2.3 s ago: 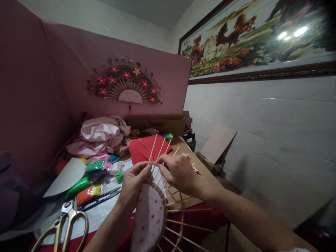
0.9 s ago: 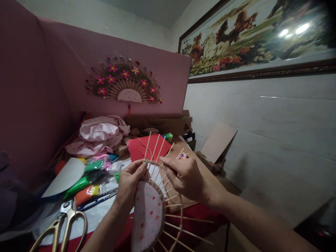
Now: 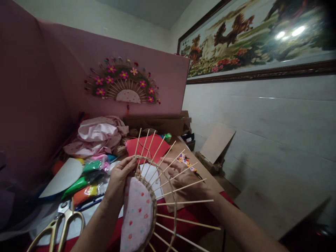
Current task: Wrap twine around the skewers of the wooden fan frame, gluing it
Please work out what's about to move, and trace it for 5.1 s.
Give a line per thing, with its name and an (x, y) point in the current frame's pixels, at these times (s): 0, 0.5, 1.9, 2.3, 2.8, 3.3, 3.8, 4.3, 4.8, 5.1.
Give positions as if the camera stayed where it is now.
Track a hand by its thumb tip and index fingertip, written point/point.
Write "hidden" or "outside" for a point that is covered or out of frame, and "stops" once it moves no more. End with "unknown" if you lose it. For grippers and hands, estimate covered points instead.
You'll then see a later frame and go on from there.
jute twine strand: (153, 162) (163, 158) (167, 147) (168, 148) (161, 165) (170, 149) (167, 149) (172, 149) stops
right hand: (170, 171)/(161, 169) (176, 159)/(173, 159) (182, 157)/(181, 159) (191, 144)/(185, 158) (181, 157)/(176, 179) (184, 144)/(186, 146) (187, 164)/(184, 164) (191, 155)/(188, 154) (189, 149)/(189, 149) (189, 150)/(189, 151)

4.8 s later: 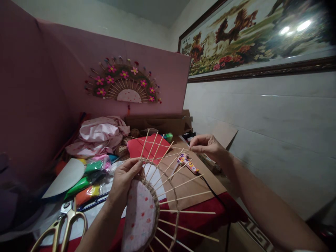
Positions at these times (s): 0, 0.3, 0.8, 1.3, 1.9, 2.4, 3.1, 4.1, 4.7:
jute twine strand: (176, 148) (176, 148) (175, 151) (176, 151) (176, 146) (174, 140) (172, 160) (176, 150) (176, 159)
right hand: (191, 149)/(191, 149) (191, 151)/(191, 151) (193, 161)/(192, 161) (193, 172)/(192, 170) (189, 145)/(190, 146) (184, 133)/(184, 134) (188, 183)/(183, 188) (191, 161)/(190, 162) (190, 181)/(189, 183)

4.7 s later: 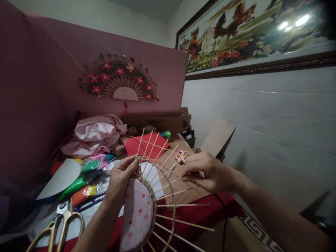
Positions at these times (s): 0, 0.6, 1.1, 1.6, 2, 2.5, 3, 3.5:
wooden skewer fan frame with dotted half-circle base: (152, 203) (153, 202) (149, 199) (148, 195) (150, 193) (151, 191) (138, 161) (152, 155)
jute twine strand: (172, 157) (170, 168) (169, 159) (166, 155) (163, 165) (162, 170) (159, 159) (167, 144)
left hand: (140, 161)/(141, 157) (139, 160)/(140, 158) (134, 158)/(133, 153) (132, 157)/(131, 153) (130, 157)/(128, 153) (128, 157)/(127, 153) (109, 157)/(103, 160) (124, 158)/(117, 160)
right hand: (186, 179)/(186, 181) (182, 194)/(181, 197) (187, 160)/(186, 159) (184, 151)/(183, 150) (175, 171)/(174, 169) (170, 185)/(169, 185) (199, 184)/(197, 182) (159, 169)/(154, 165)

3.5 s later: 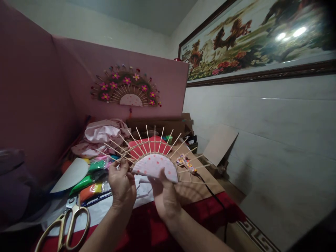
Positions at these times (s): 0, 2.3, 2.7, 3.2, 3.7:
wooden skewer fan frame with dotted half-circle base: (154, 155) hidden (152, 148) stops
jute twine strand: (168, 146) (167, 139) (158, 134) (165, 136) (174, 140)
left hand: (129, 157)/(123, 159) (165, 150)/(170, 153) (155, 133)/(158, 136) (165, 135)/(166, 140) (179, 148)/(179, 155)

